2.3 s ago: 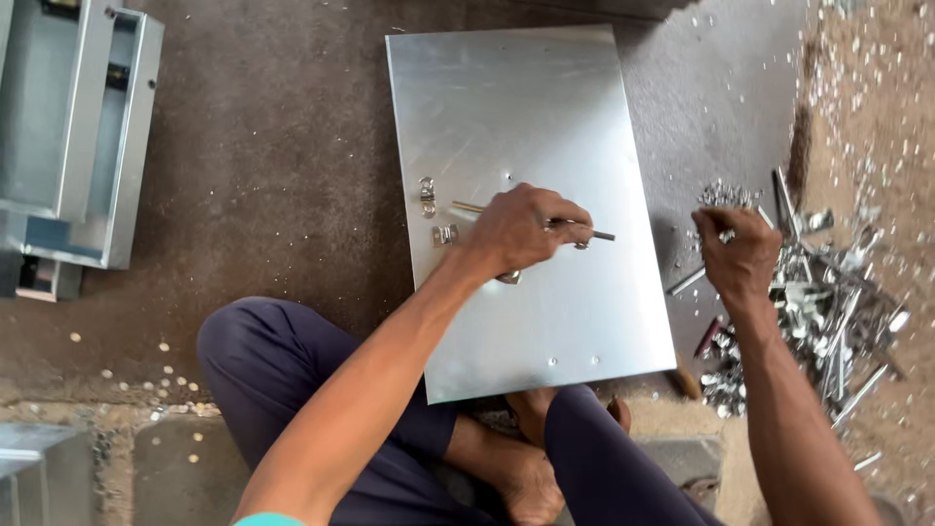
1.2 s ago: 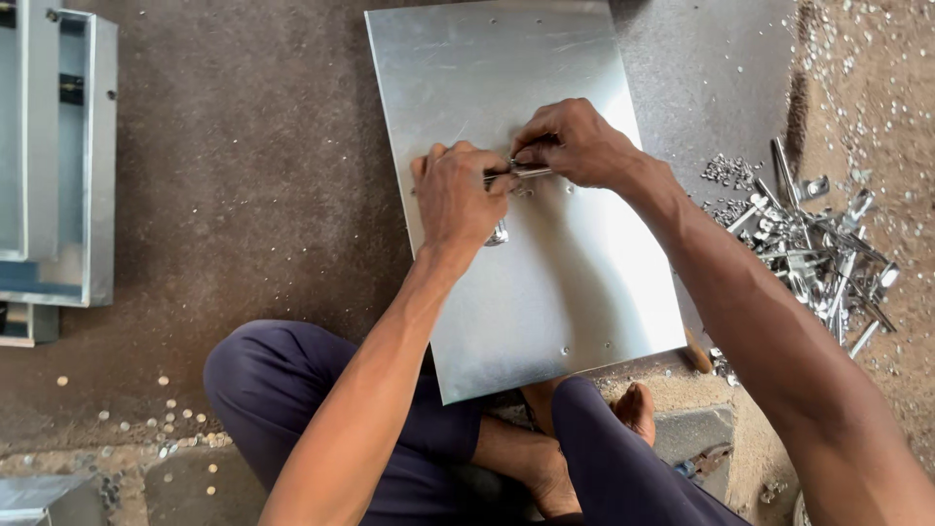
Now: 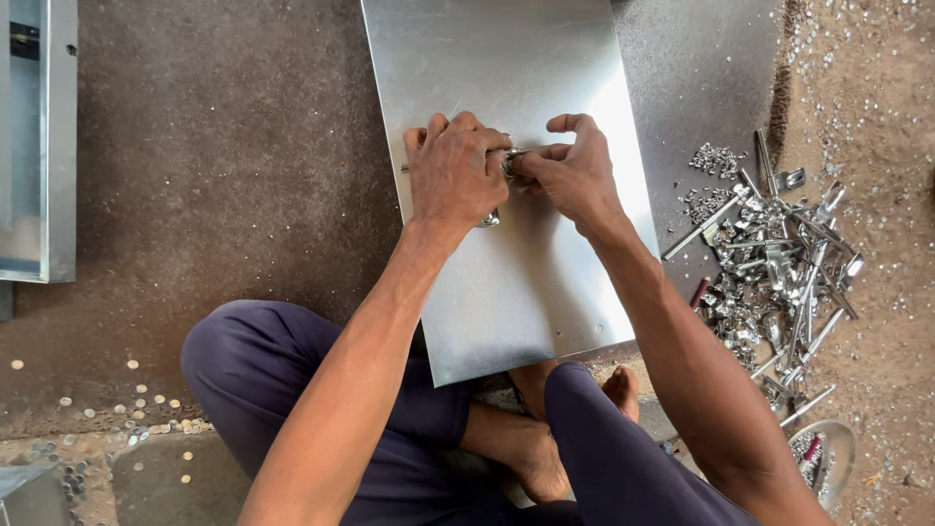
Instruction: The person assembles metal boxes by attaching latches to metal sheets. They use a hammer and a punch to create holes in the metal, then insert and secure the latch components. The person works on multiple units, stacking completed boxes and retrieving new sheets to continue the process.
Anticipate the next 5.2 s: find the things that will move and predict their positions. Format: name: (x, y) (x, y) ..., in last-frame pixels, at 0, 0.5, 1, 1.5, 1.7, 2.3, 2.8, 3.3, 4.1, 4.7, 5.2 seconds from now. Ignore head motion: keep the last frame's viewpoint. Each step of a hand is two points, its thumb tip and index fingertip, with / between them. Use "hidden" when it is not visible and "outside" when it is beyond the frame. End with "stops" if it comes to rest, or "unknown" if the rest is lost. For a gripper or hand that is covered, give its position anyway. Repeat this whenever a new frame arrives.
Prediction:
shallow sheet-metal door panel: (504, 169) (504, 169) (520, 176) (826, 183) (657, 131) (493, 167) (431, 97) (480, 136) (475, 134) (471, 135) (468, 128)
steel sliding latch bolt: (500, 158) (500, 153) (519, 145) (623, 254) (661, 295) (551, 285) (469, 206) (495, 280) (507, 291) (502, 290) (499, 286)
wooden-handled hammer: (708, 346) (708, 346) (708, 346) (708, 346) (708, 346) (708, 346) (708, 346) (686, 357) (668, 367) (612, 187) (814, 74)
rectangular iron anvil block: hidden hidden hidden (463, 286) (480, 276) (532, 245) (564, 227) hidden hidden hidden hidden
left hand: (504, 159)/(509, 149) (490, 157)/(488, 134) (491, 254)/(451, 148) (721, 353)/outside (605, 264)/(694, 246) (474, 202)/(495, 181) (414, 128)/(444, 113) (455, 191)/(472, 187) (463, 200)/(473, 196) stops
right hand: (528, 159)/(558, 126) (518, 161)/(532, 128) (552, 154)/(543, 122) (866, 268)/(856, 216) (709, 230)/(685, 200) (586, 211)/(549, 200) (488, 255)/(537, 196) (606, 279)/(625, 266) (691, 409)/(683, 408) (612, 276)/(604, 302) (620, 288)/(611, 305)

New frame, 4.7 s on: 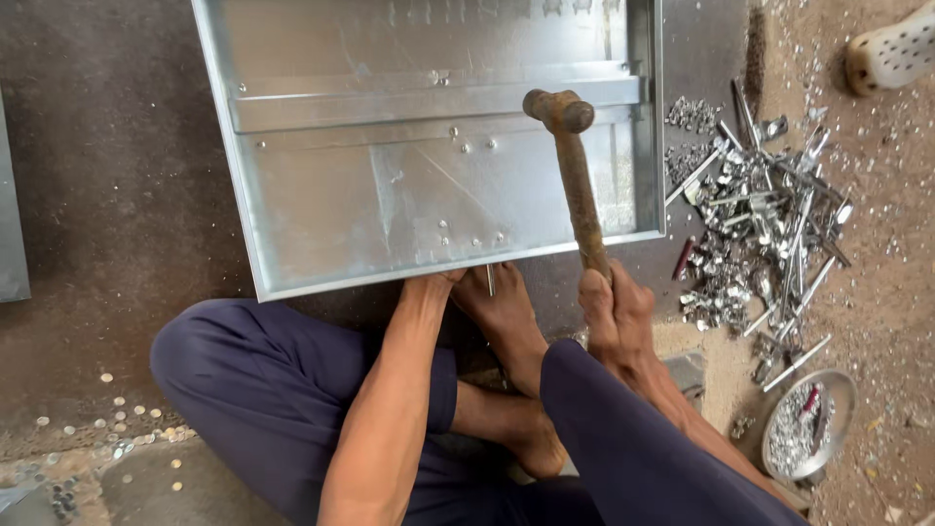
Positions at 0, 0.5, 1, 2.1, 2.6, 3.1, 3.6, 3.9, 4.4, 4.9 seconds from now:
shallow sheet-metal door panel: (443, 124) (440, 116) (438, 128) (515, 133) (514, 124) (517, 127) (539, 126) (521, 142) (526, 272) outside
steel sliding latch bolt: (489, 279) (486, 276) (482, 276) (521, 285) (524, 272) (524, 272) (524, 272) (524, 272) (520, 218) hidden
wooden-handled hammer: (577, 183) (781, 46) (554, 206) (646, 174) (589, 192) (586, 193) (865, 360) (629, 349) (584, 357) (516, 367)
left hand: (439, 192)/(446, 185) (444, 191)/(449, 182) (442, 184)/(445, 173) (498, 258)/(492, 225) (470, 263)/(534, 190) (467, 247)/(538, 188) (485, 251)/(553, 190) (498, 283)/(535, 219) outside outside
right hand: (588, 269)/(583, 293) (601, 275)/(594, 291) (547, 276)/(542, 278) (597, 272)/(628, 256) (603, 280)/(593, 290) (609, 262)/(609, 299) (586, 264)/(583, 288) (643, 382)/(630, 366) (548, 276)/(539, 253) outside

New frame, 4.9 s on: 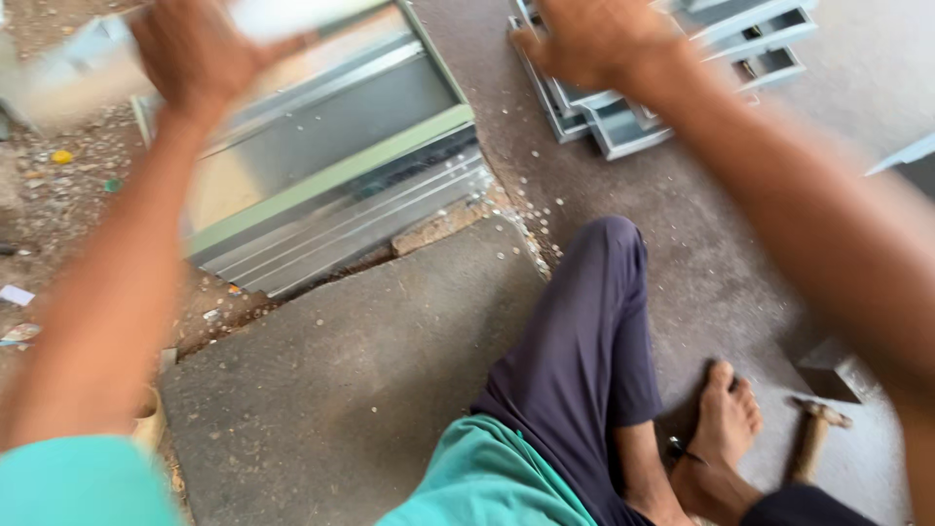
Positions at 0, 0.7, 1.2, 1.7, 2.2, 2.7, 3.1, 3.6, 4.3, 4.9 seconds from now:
shallow sheet-metal door panel: (226, 22) (269, 115) (325, 89) hidden hidden hidden hidden hidden hidden hidden
rectangular iron anvil block: (836, 368) (836, 368) (836, 368) (836, 368) (836, 368) (767, 353) (717, 342) hidden hidden hidden
shallow sheet-metal door panel: hidden hidden hidden outside outside (870, 318) (896, 305) (778, 333) (776, 325) (776, 325)
left hand: (395, 56)/(307, 26) (180, 265)/(162, 244) (361, 214)/(359, 209) (753, 371)/(761, 367) (778, 455)/(792, 448) (866, 254)/(852, 259) (892, 231)/(869, 235) (664, 305)/(666, 299) (776, 508)/(772, 497) outside
right hand: (516, 44)/(543, 9) (438, 117)/(432, 92) (517, 117)/(507, 94) outside outside (795, 324)/(853, 330) (717, 381)/(759, 324) (778, 469)/(769, 466) outside outside

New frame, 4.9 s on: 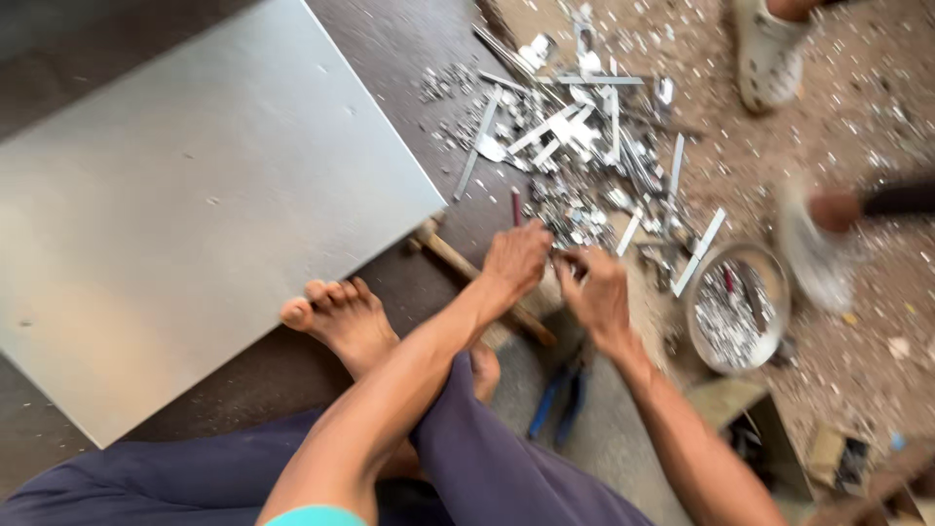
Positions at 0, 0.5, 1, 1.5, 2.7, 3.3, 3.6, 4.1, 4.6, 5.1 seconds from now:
wooden-handled hammer: (470, 272) (508, 279) (506, 285) (425, 331) stops
steel sliding latch bolt: hidden hidden hidden hidden (473, 120) (199, 279) (267, 271) (286, 193) (262, 191) (277, 351)
small steel bolt guide bracket: hidden hidden hidden hidden (96, 256) outside outside (81, 224) (154, 241) (257, 371)
small steel latch staple plate: (549, 248) (427, 242) (439, 233) (480, 249) hidden (141, 314) stops
left hand: (538, 244)/(544, 242) (421, 244)/(419, 242) (436, 241)/(430, 223) (501, 246)/(498, 249) (159, 269)/(109, 247) (203, 292)/(196, 242) (277, 347)/(232, 220) (122, 223)/(142, 219) (157, 243)/(167, 234) (191, 276)/(193, 257)
right hand: (556, 263)/(557, 254) (519, 322)/(525, 306) (511, 319)/(516, 320) (550, 261)/(557, 236) (448, 145)/(471, 155) (244, 272)/(244, 263) (294, 291)/(292, 256) (282, 239)/(294, 233) (298, 229)/(294, 243) (318, 306)/(326, 323)

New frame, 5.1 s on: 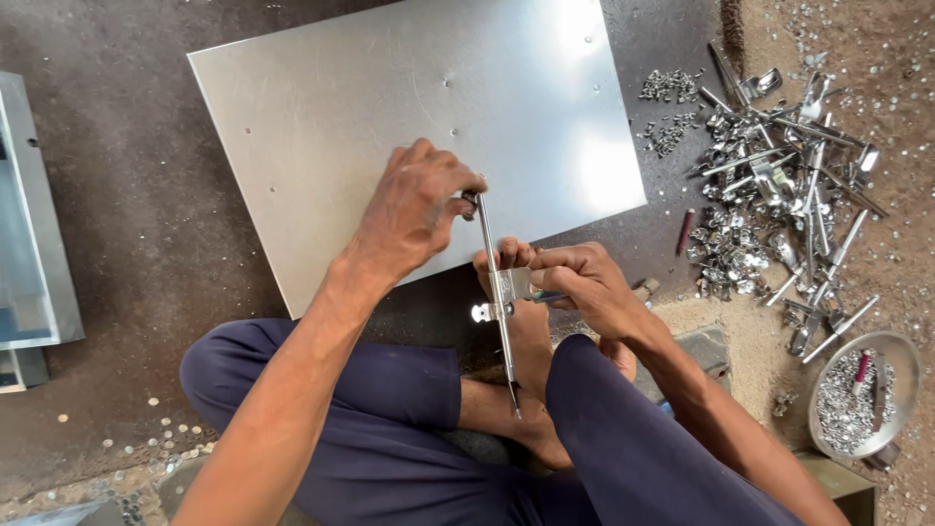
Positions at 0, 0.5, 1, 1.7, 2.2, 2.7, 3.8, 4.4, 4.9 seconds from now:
steel sliding latch bolt: (500, 300) (502, 235) (465, 195) (449, 195) (448, 211) stops
short dark red pencil: (685, 232) (685, 232) (685, 232) (685, 232) (685, 232) (685, 232) (683, 209) (491, 224) (488, 230)
small steel bolt guide bracket: (489, 311) (487, 256) (442, 206) (455, 224) (460, 231) stops
small steel bolt guide bracket: (470, 199) (507, 204) (482, 173) (447, 175) (438, 192) (440, 187) (435, 148) stops
small steel latch staple plate: (420, 223) (420, 223) (475, 247) (491, 201) (491, 213) hidden (499, 210) stops
left hand: (462, 206)/(474, 191) (426, 234)/(422, 189) (448, 263)/(458, 248) (434, 243)/(433, 225) (439, 248)/(436, 230) (439, 196)/(425, 186) (460, 231)/(429, 125) (456, 225)/(433, 131) (458, 224)/(435, 135)
right hand: (545, 275)/(542, 292) (548, 251)/(528, 266) (494, 233)/(469, 221) (487, 221)/(471, 191) (499, 222)/(463, 200) (512, 220)/(468, 195) (675, 192)/(695, 183) (482, 234)/(477, 219) (472, 240)/(467, 225)

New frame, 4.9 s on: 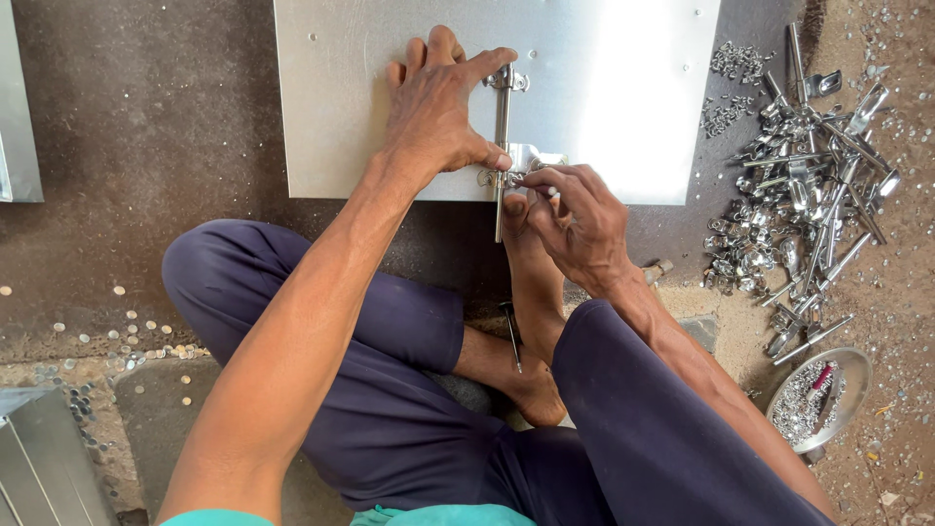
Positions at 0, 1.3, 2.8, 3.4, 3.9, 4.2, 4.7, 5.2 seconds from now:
steel sliding latch bolt: (503, 153) (499, 150) (508, 158) (508, 158) (508, 158) (509, 163) (189, 70) (229, 147)
short dark red pencil: (541, 186) (536, 72) (588, 187) (567, 184) (574, 164) (661, 206) (595, 176) (650, 217)
small steel bolt guide bracket: (498, 178) (498, 178) hidden hidden hidden hidden (226, 96) (248, 174)
small steel bolt guide bracket: (507, 80) (497, 81) (513, 82) (513, 82) (513, 82) (513, 84) outside (207, 83)
small steel latch staple plate: (544, 164) (544, 164) (542, 174) (547, 163) (552, 170) (547, 171) (569, 158) (681, 210)
left hand: (507, 171)/(511, 59) (486, 157)/(502, 62) (533, 192)/(535, 163) (542, 189)/(545, 160) (537, 183)/(545, 158) (524, 176)/(511, 108) (185, 60)/(156, 20) (392, 207)/(416, 222)
right hand: (528, 195)/(528, 176) (534, 71)/(529, 64) (589, 180)/(589, 165) (567, 198)/(568, 177) (567, 173)/(569, 155) (641, 224)/(641, 207) (580, 182)/(593, 161) (671, 224)/(691, 219)

